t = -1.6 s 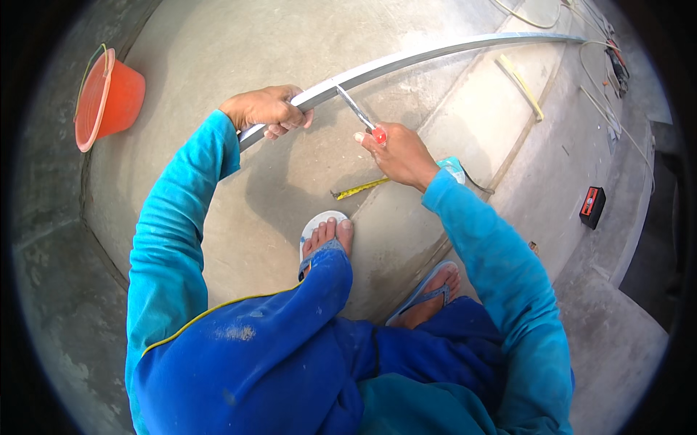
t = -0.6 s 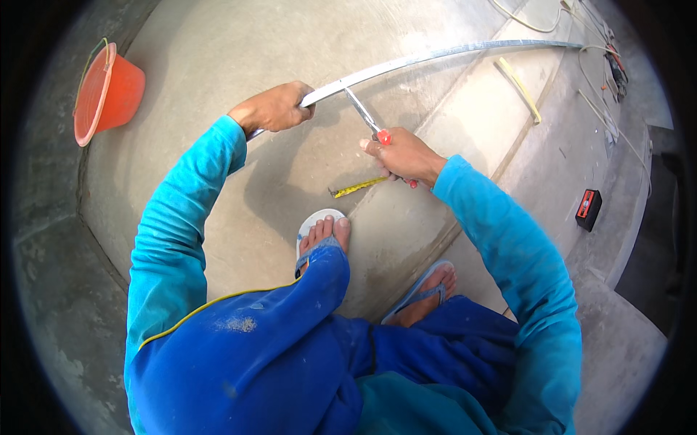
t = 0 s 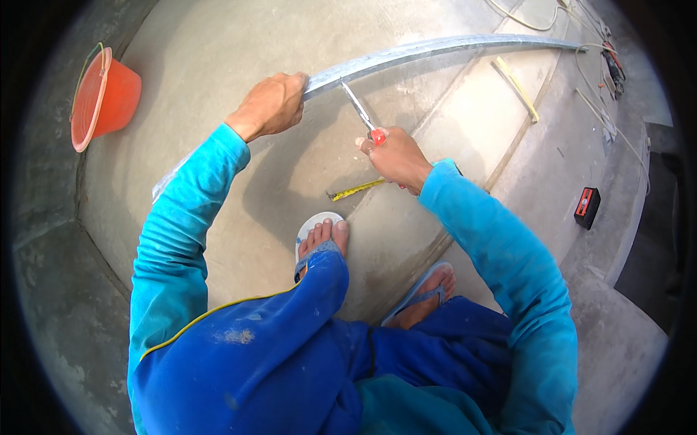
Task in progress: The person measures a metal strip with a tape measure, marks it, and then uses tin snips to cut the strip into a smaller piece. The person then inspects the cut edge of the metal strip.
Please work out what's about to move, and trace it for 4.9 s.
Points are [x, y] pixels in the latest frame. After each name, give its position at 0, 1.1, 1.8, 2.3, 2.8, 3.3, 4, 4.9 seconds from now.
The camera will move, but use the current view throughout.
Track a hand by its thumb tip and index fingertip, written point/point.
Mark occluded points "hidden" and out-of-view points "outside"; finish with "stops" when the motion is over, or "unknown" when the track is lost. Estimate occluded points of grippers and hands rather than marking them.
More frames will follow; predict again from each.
red-handled tin snips: [369, 124] [373, 123] [371, 125] [380, 151] [379, 125] [370, 135] stops
long galvanized metal strip: [414, 51] [421, 50] [419, 53] [416, 41] [429, 57] [425, 61] [428, 64] [427, 55]
left hand: [293, 99]/[295, 92] [290, 92]/[291, 90] [294, 87]/[291, 84] [287, 67]/[279, 69] [309, 111]/[294, 102] [306, 115]/[293, 105] [307, 119]/[296, 103] [305, 115]/[297, 99]
right hand: [361, 145]/[372, 156] [361, 143]/[376, 164] [361, 141]/[377, 166] [374, 158]/[387, 165] [361, 144]/[378, 158] [355, 153]/[370, 171] [359, 153]/[377, 172] [358, 150]/[380, 170]

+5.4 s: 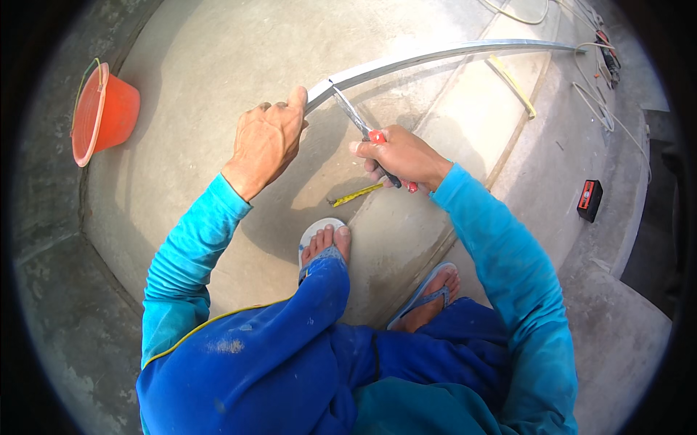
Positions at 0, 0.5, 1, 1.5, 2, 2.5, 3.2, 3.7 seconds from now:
red-handled tin snips: [366, 130] [363, 133] [358, 133] [351, 122] [404, 115] [493, 122] [474, 74] [472, 100]
long galvanized metal strip: [419, 57] [419, 56] [428, 51] [442, 47] [485, 34] stops
short galvanized metal strip piece: hidden hidden hidden [259, 161] [242, 146] [264, 119] [333, 25] [302, 51]
left hand: [299, 123]/[291, 108] [302, 119]/[292, 109] [300, 119]/[290, 107] [308, 121]/[292, 107] [287, 110]/[277, 105] [316, 119]/[321, 100] [336, 83]/[308, 58] [311, 48]/[332, 58]
right hand: [352, 147]/[371, 168] [350, 151]/[364, 171] [344, 146]/[363, 160] [340, 129]/[355, 144] [391, 129]/[406, 130] [457, 141]/[474, 155] [431, 97]/[435, 89] [443, 111]/[437, 109]

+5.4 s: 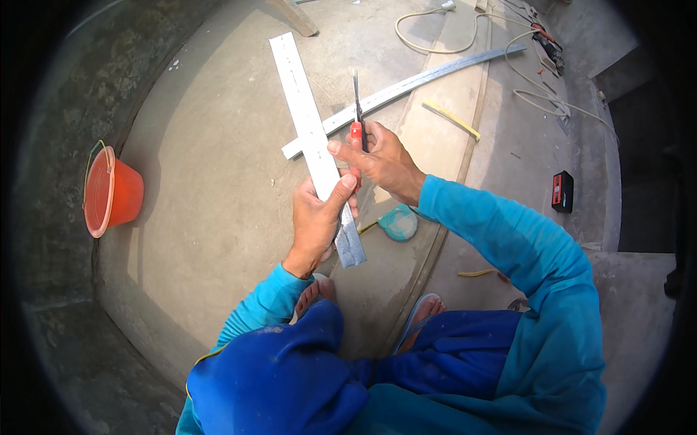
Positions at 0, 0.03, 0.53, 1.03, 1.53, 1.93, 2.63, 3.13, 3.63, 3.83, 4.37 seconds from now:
red-handled tin snips: [358, 122] [358, 122] [369, 113] [372, 246] [366, 246] [368, 235] [369, 231] [368, 234] stops
short galvanized metal strip piece: [317, 150] [317, 150] [286, 146] [251, 148] [269, 140] [280, 137] [280, 137] [284, 140] stops
left hand: [352, 175]/[353, 175] [351, 175]/[353, 176] [307, 156]/[319, 160] [260, 131]/[264, 142] [281, 120]/[283, 131] [297, 117]/[299, 132] [292, 113]/[299, 128] [259, 118]/[293, 135] stops
right hand: [332, 148]/[346, 139] [333, 149]/[346, 140] [349, 134]/[354, 133] [369, 278]/[368, 277] [363, 280]/[359, 271] [364, 262]/[365, 250] [364, 257]/[365, 249] [364, 261]/[366, 258] [364, 261]/[366, 261] stops

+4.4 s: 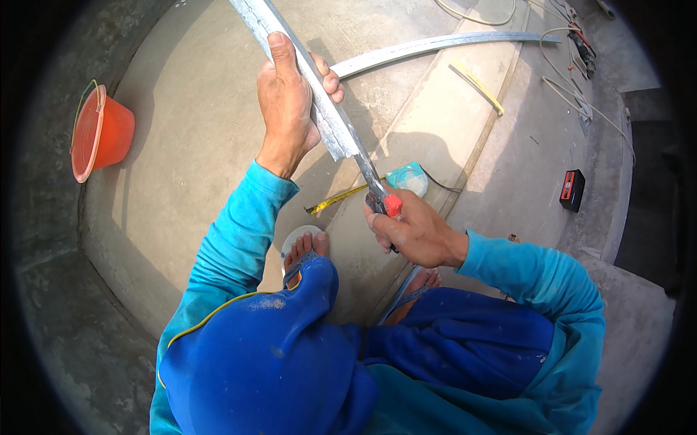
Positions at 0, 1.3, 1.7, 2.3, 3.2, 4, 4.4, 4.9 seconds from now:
short galvanized metal strip piece: [301, 69] [299, 68] [282, 57] [267, 60] [298, 66] stops
left hand: [272, 37]/[310, 64] [280, 38]/[313, 70] [283, 30]/[300, 52] [248, 35]/[281, 51] [277, 36]/[306, 56] [275, 34]/[304, 55] [265, 31]/[302, 51] [269, 29]/[305, 49]
right hand: [370, 221]/[373, 226] [369, 215]/[381, 223] [369, 206]/[380, 200] [364, 224]/[367, 220] [365, 212]/[368, 199] [377, 210]/[381, 201] [369, 219]/[373, 216] [366, 219]/[374, 221]

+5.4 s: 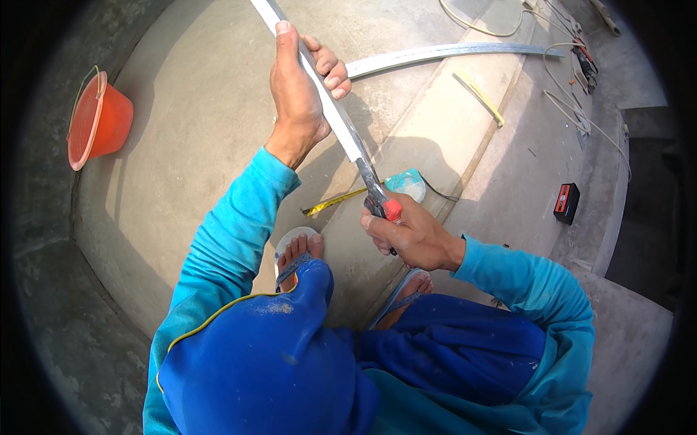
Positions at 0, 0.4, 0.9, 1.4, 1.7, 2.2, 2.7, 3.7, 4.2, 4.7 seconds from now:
red-handled tin snips: [378, 196] [378, 195] [375, 195] [375, 188] [375, 185] [375, 187] [375, 189] [376, 193] [374, 177] [372, 187]
short galvanized metal strip piece: [307, 66] [308, 65] [275, 58] [291, 60] [296, 59] [300, 57] [305, 56] [312, 61] [285, 58] [279, 57]
left hand: [281, 27]/[314, 50] [280, 24]/[315, 49] [257, 39]/[283, 50] [262, 39]/[305, 54] [264, 36]/[309, 53] [263, 30]/[311, 49] [265, 25]/[317, 48] [276, 23]/[313, 48] [287, 30]/[298, 51] [273, 27]/[290, 44]
right hand: [363, 220]/[370, 231] [362, 220]/[368, 231] [367, 217]/[377, 207] [366, 224]/[362, 215] [362, 219]/[362, 211] [360, 219]/[360, 214] [363, 219]/[364, 218] [365, 219]/[369, 220] [373, 206]/[385, 176] [365, 221]/[366, 210]

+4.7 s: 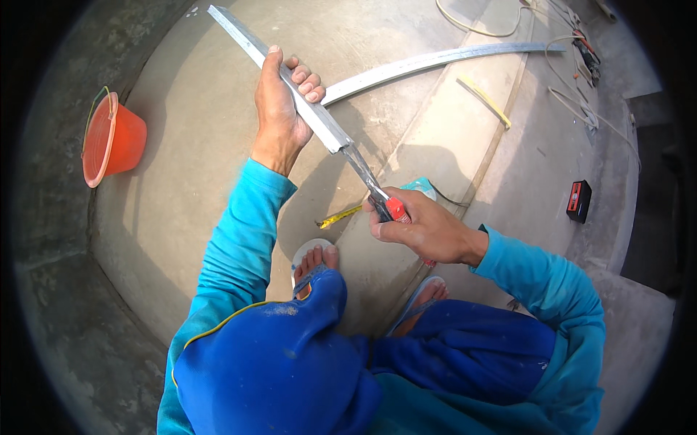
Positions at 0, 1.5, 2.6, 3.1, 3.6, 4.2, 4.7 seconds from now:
red-handled tin snips: [380, 198] [385, 197] [385, 199] [415, 179] [418, 109] [473, 35] [421, 113]
short galvanized metal strip piece: [283, 76] [309, 80] [314, 80] [284, 76] [323, 80] [367, 68] [301, 75]
left hand: [275, 48]/[293, 63] [297, 44]/[313, 66] [302, 42]/[317, 65] [279, 66]/[307, 55] [343, 117]/[358, 107] [305, 104]/[285, 80] [285, 48]/[292, 57]
right hand: [374, 232]/[376, 221] [378, 227]/[377, 220] [376, 228]/[375, 225] [403, 207]/[401, 192] [393, 127]/[400, 112] [403, 64]/[424, 37] [381, 149]/[401, 99]

